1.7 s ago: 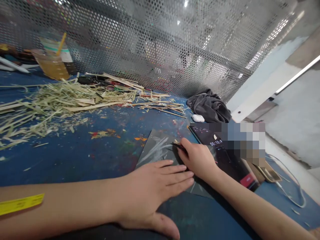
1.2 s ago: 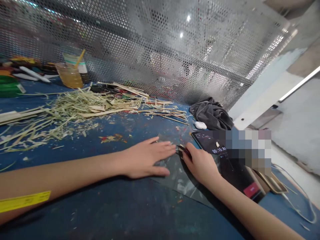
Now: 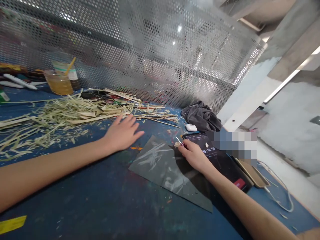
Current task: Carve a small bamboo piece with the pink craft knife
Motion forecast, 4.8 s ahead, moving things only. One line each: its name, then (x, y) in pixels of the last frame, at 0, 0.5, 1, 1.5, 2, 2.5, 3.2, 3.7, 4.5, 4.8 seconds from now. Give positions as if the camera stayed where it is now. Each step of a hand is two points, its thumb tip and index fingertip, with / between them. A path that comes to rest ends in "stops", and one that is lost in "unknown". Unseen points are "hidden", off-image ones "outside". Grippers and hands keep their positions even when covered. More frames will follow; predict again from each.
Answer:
small bamboo piece: (178, 144) (168, 156) (161, 163) (158, 159) (157, 171) (157, 170) (153, 168) (156, 174) (159, 177) (159, 175)
pink craft knife: (181, 142) (173, 159) (170, 163) (172, 160) (166, 169) (164, 168) (166, 171) (167, 166) (164, 175) (166, 181)
left hand: (145, 132)/(143, 128) (164, 158)/(172, 157) (156, 165)/(165, 166) (158, 160)/(161, 160) (159, 170)/(159, 170) (158, 168)/(158, 172) (156, 164)/(143, 171) (155, 168)/(157, 172) (159, 173)/(161, 173) (159, 173)/(160, 172)
right hand: (179, 145)/(183, 151) (174, 162)/(171, 164) (167, 164)/(167, 166) (169, 163)/(171, 165) (165, 170)/(171, 177) (165, 169)/(171, 174) (167, 170)/(175, 175) (167, 168)/(175, 175) (164, 175)/(175, 181) (166, 180)/(177, 184)

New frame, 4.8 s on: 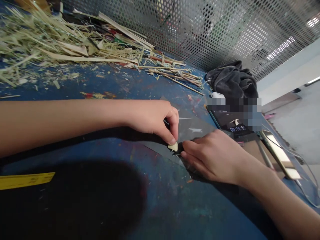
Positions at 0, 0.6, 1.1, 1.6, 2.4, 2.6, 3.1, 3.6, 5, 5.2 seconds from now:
small bamboo piece: (173, 147) (173, 146) (169, 148) (171, 157) (169, 157) (168, 157) (169, 155) (169, 154) (187, 126) (185, 120)
pink craft knife: (180, 154) (182, 153) (184, 153) (178, 156) (175, 154) (173, 152) (176, 159) (176, 158) (197, 129) (183, 130)
left hand: (174, 145)/(175, 143) (171, 145)/(170, 144) (170, 147)/(169, 151) (171, 158)/(171, 162) (166, 158)/(167, 163) (169, 156)/(169, 161) (167, 153)/(170, 160) (166, 154)/(169, 158) (187, 130)/(184, 123) (186, 118)/(182, 120)
right hand: (182, 154)/(193, 160) (185, 153)/(196, 158) (189, 151)/(194, 158) (178, 155)/(188, 161) (176, 153)/(182, 158) (175, 153)/(181, 156) (181, 158)/(190, 163) (178, 158)/(188, 164) (199, 127)/(193, 127) (192, 125)/(188, 118)

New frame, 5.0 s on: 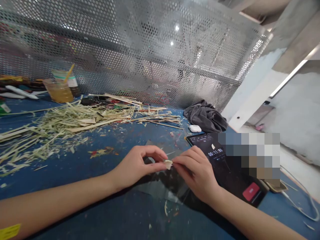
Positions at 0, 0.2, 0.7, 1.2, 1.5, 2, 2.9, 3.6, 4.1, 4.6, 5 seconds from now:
small bamboo piece: (168, 163) (167, 159) (159, 162) (159, 184) (159, 182) stops
pink craft knife: (174, 165) (170, 166) (176, 161) (201, 165) (202, 167) (203, 170) (204, 173) (203, 166) (205, 168) (201, 168) (204, 169)
left hand: (168, 167)/(167, 161) (166, 158)/(165, 159) (161, 158)/(160, 160) (161, 182)/(160, 186) (161, 181)/(160, 184) (161, 179)/(160, 183) stops
right hand: (175, 163)/(171, 164) (175, 160)/(172, 155) (177, 161)/(174, 164) (170, 183)/(171, 187) (169, 178)/(171, 186) (168, 178)/(171, 184) (170, 177)/(172, 184) (172, 184)/(179, 190) (171, 182)/(175, 188) (172, 179)/(175, 186) (170, 181)/(173, 187)

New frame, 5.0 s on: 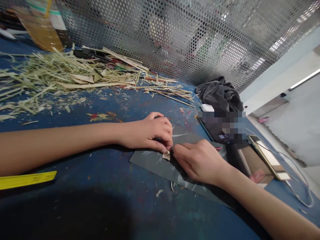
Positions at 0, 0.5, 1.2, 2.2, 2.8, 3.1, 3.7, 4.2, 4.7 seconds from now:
pink craft knife: (218, 149) (219, 147) (224, 151) (174, 155) (220, 150) (224, 151) (225, 152) (225, 161) (175, 158)
right hand: (177, 155)/(178, 161) (179, 152)/(182, 160) (178, 153)/(181, 157) (179, 157)/(184, 161) (178, 150)/(181, 156) (179, 151)/(183, 157) (179, 153)/(183, 158) (179, 152)/(182, 159) (179, 158)/(186, 164)

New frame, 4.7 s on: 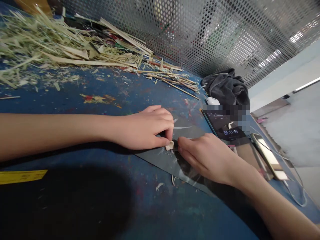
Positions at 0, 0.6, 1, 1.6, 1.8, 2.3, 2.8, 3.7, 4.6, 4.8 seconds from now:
pink craft knife: (176, 150) (230, 156) (228, 152) (228, 149) (230, 151) (226, 152) (227, 152) (224, 151) (172, 144) (227, 154)
left hand: (170, 142)/(165, 144) (170, 141)/(167, 142) (168, 139)/(164, 143) (166, 152)/(164, 145) (166, 152)/(170, 144) (166, 151)/(167, 142) (167, 150)/(170, 137) (166, 149)/(164, 143) (166, 150)/(165, 142) (166, 151)/(166, 141)
right hand: (180, 151)/(187, 157) (181, 145)/(183, 153) (184, 143)/(184, 149) (181, 149)/(176, 151) (181, 154)/(176, 152) (177, 148)/(175, 149) (175, 141)/(176, 149) stops

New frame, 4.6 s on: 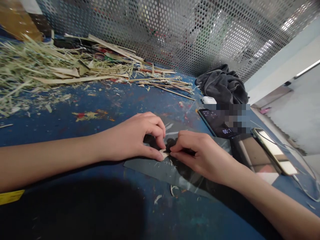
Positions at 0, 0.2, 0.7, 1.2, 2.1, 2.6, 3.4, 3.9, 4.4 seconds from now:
small bamboo piece: (164, 154) (164, 153) (167, 143) (166, 137) (159, 121) (168, 125) stops
pink craft knife: (169, 152) (226, 157) (232, 148) (221, 142) (190, 140) stops
smartphone in yellowish case: (274, 151) (274, 151) (274, 151) (274, 151) (269, 143) (282, 185) (259, 213) (261, 212) (293, 208)
left hand: (164, 159)/(162, 151) (163, 160)/(163, 150) (170, 151)/(168, 145) (170, 143)/(165, 141) (163, 123)/(161, 123) (171, 128)/(165, 129) (167, 130)/(166, 126) (166, 130)/(167, 126) (170, 133)/(167, 128)
right hand: (173, 152)/(176, 159) (173, 151)/(175, 159) (180, 143)/(178, 149) (172, 150)/(173, 146) (269, 148)/(280, 139) (269, 192)/(299, 181) outside/(288, 210) (234, 218)/(272, 201) (268, 205)/(298, 189)

